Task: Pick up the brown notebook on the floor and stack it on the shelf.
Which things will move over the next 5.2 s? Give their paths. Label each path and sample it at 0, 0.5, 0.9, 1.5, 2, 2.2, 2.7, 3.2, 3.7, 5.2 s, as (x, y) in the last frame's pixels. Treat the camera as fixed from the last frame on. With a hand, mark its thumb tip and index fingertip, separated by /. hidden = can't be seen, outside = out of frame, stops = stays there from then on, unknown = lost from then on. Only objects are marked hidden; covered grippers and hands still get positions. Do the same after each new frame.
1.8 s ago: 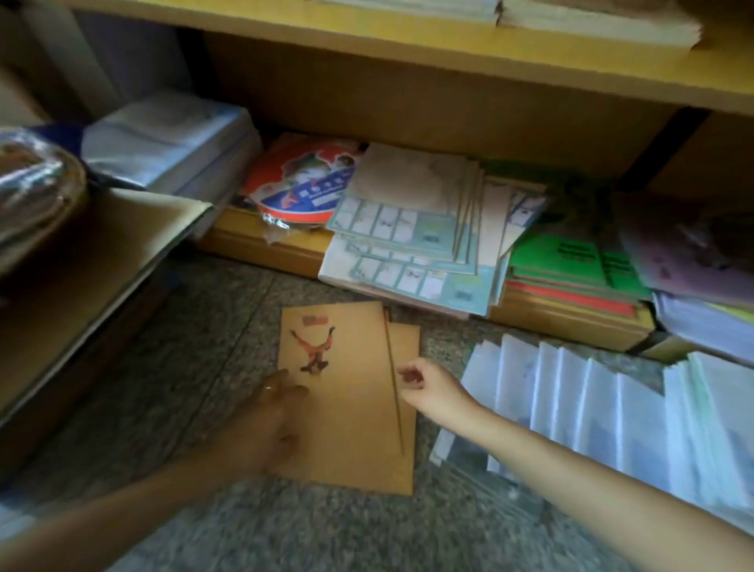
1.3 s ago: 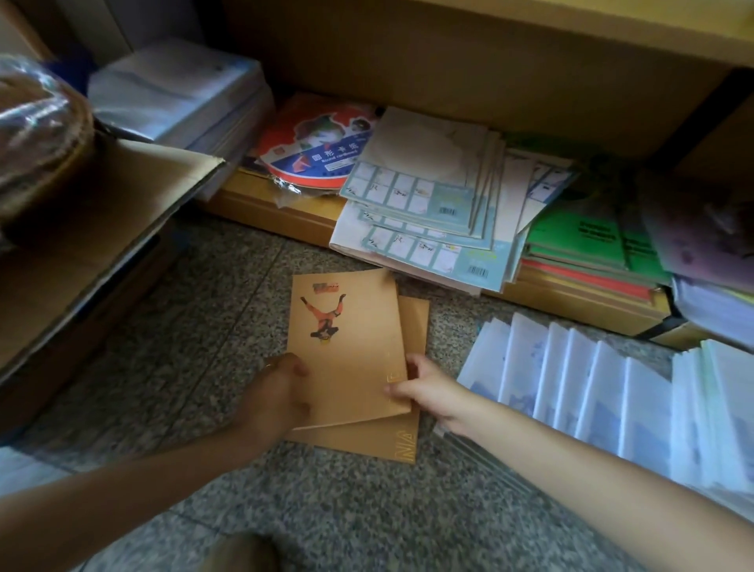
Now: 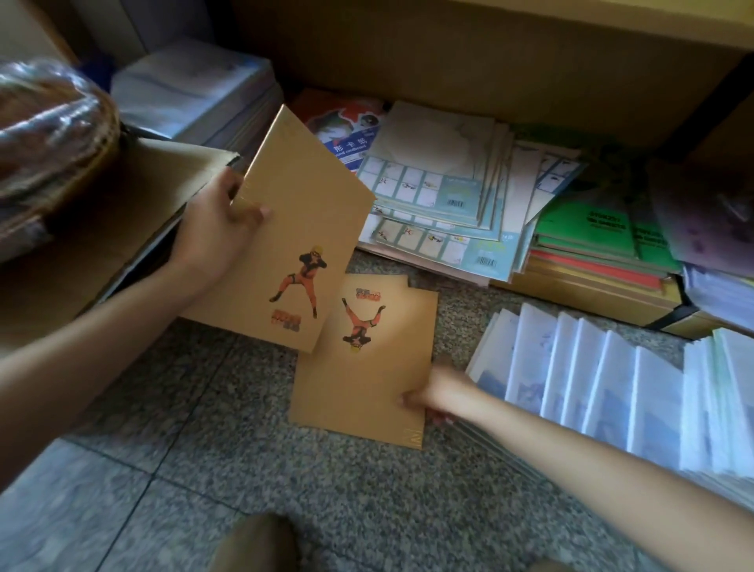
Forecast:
brown Naruto notebook: (286, 236) (292, 243) (350, 255) (458, 302) hidden hidden hidden hidden hidden hidden
brown Naruto notebook: (365, 363) (400, 369) (468, 379) (473, 383) (467, 384) (483, 387) (475, 283) (547, 174) (677, 71) outside
left hand: (269, 201)/(256, 188) (277, 213)/(262, 195) (334, 219)/(337, 198) (469, 285)/(464, 312) (474, 339)/(490, 298) (479, 332)/(490, 302) (447, 221)/(463, 180) (466, 126)/(477, 80) (606, 96)/outside outside
right hand: (394, 400)/(422, 383) (442, 379)/(430, 372) (528, 307)/(525, 312) (485, 298)/(494, 262) (498, 282)/(506, 269) (507, 271)/(522, 235) (594, 275)/(600, 233) (640, 235)/(629, 168) outside outside

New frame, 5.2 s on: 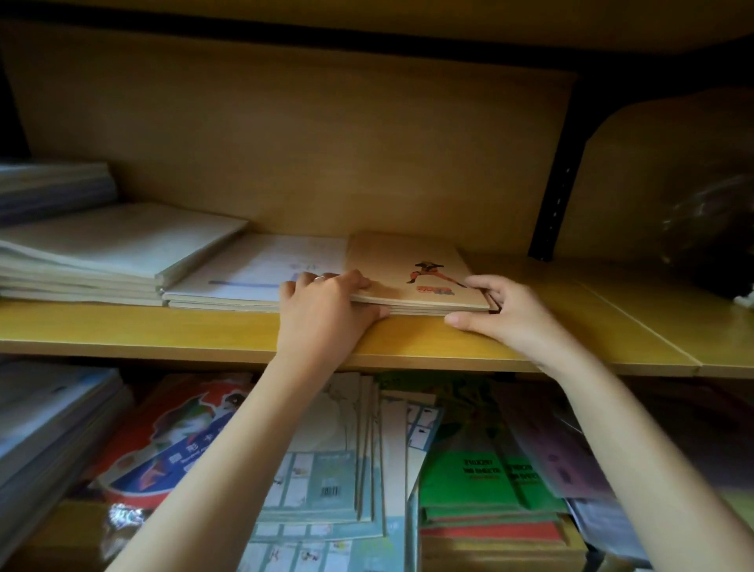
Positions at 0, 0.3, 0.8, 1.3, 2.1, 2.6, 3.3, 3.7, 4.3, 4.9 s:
brown Naruto notebook: outside outside outside outside outside outside hidden hidden hidden (450, 277)
left hand: (386, 298)/(367, 271) (371, 290)/(358, 275) (351, 283)/(350, 271) (343, 284)/(353, 274) outside outside outside outside (333, 382)/(349, 387) (326, 352)/(340, 336)
right hand: (443, 316)/(460, 273) (462, 305)/(454, 280) (467, 299)/(465, 273) (467, 303)/(464, 274) outside outside outside outside/(642, 555) outside/(579, 501) (493, 296)/(484, 308)

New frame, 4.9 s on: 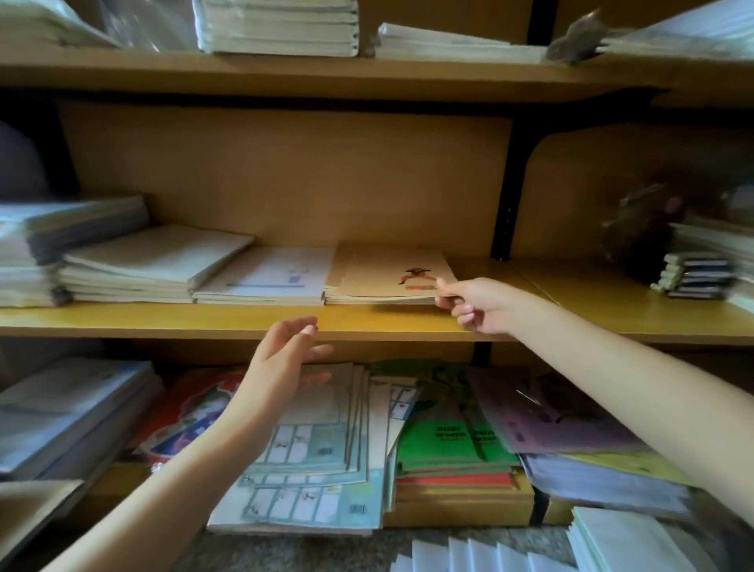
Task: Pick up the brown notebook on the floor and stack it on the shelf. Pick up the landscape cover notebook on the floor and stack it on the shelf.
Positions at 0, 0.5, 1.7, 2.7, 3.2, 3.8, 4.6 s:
blue snowy mountain notebook: outside outside outside outside (602, 548) (500, 532) (469, 561)
left hand: (307, 322)/(317, 313) (316, 331)/(329, 326) outside outside outside (453, 535)/(465, 520) (415, 545)/(436, 519)
right hand: (435, 286)/(432, 296) (416, 282)/(433, 276) outside outside outside outside outside

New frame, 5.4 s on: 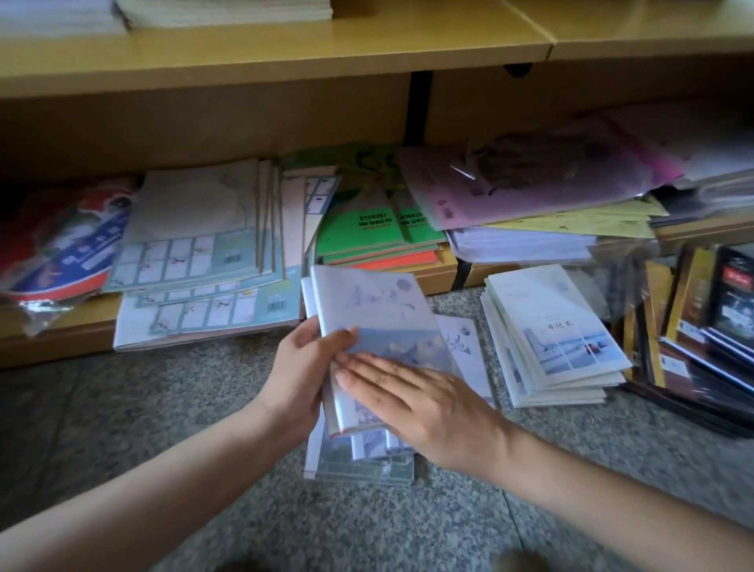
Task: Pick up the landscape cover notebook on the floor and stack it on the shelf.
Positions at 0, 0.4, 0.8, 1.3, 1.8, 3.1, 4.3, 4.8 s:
blue snowy mountain notebook: (383, 342) (393, 330) (431, 256) (452, 44) (437, 34) outside outside outside
left hand: (356, 329)/(364, 324) (365, 323)/(374, 290) (381, 252)/(324, 151) (455, 120)/outside (428, 85)/(407, 68) outside outside (265, 290)/(267, 270)
right hand: (378, 392)/(341, 361) (423, 349)/(451, 291) (495, 268)/(524, 182) outside (479, 6)/(508, 1) outside (75, 17)/outside (305, 223)/(295, 235)

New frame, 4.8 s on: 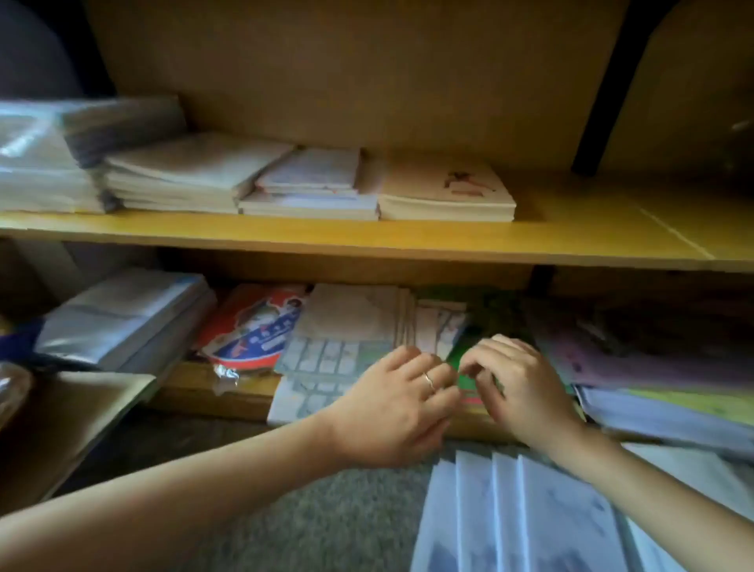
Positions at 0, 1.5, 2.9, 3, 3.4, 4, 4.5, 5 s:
gray mountain cover notebook: (571, 519) (501, 570) (456, 516) (450, 512) (455, 508) hidden hidden hidden
gray mountain cover notebook: (507, 513) (507, 513) (556, 557) (560, 546) (560, 489) (490, 422) (356, 266) (308, 149)
left hand: (444, 418)/(446, 400) (506, 564)/(499, 536) (431, 501)/(432, 485) (426, 502)/(426, 468) (429, 500)/(458, 473) (459, 429)/(454, 397) (295, 252)/(268, 208) (241, 218)/(259, 185)
right hand: (478, 367)/(466, 374) (535, 564)/(539, 548) (572, 558)/(591, 549) (593, 545)/(594, 531) (609, 515)/(595, 493) (529, 472)/(541, 423) (414, 310)/(411, 270) (359, 146)/(355, 146)

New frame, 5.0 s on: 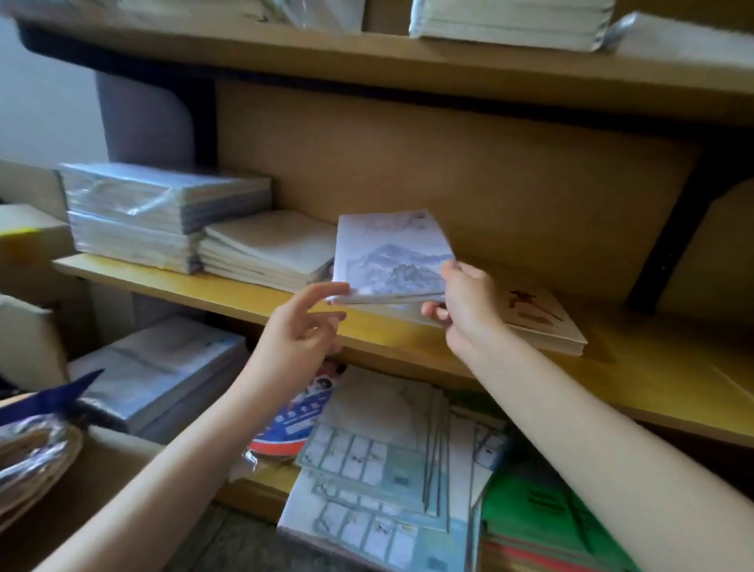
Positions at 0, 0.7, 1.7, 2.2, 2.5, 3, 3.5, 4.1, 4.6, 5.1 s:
gray mountain cover notebook: (392, 256) (367, 264) (393, 275) hidden hidden hidden hidden hidden hidden hidden
left hand: (329, 316)/(354, 289) (320, 323)/(341, 320) outside outside outside outside outside outside outside outside
right hand: (445, 265)/(437, 261) (400, 288)/(385, 275) outside outside outside outside outside outside outside outside

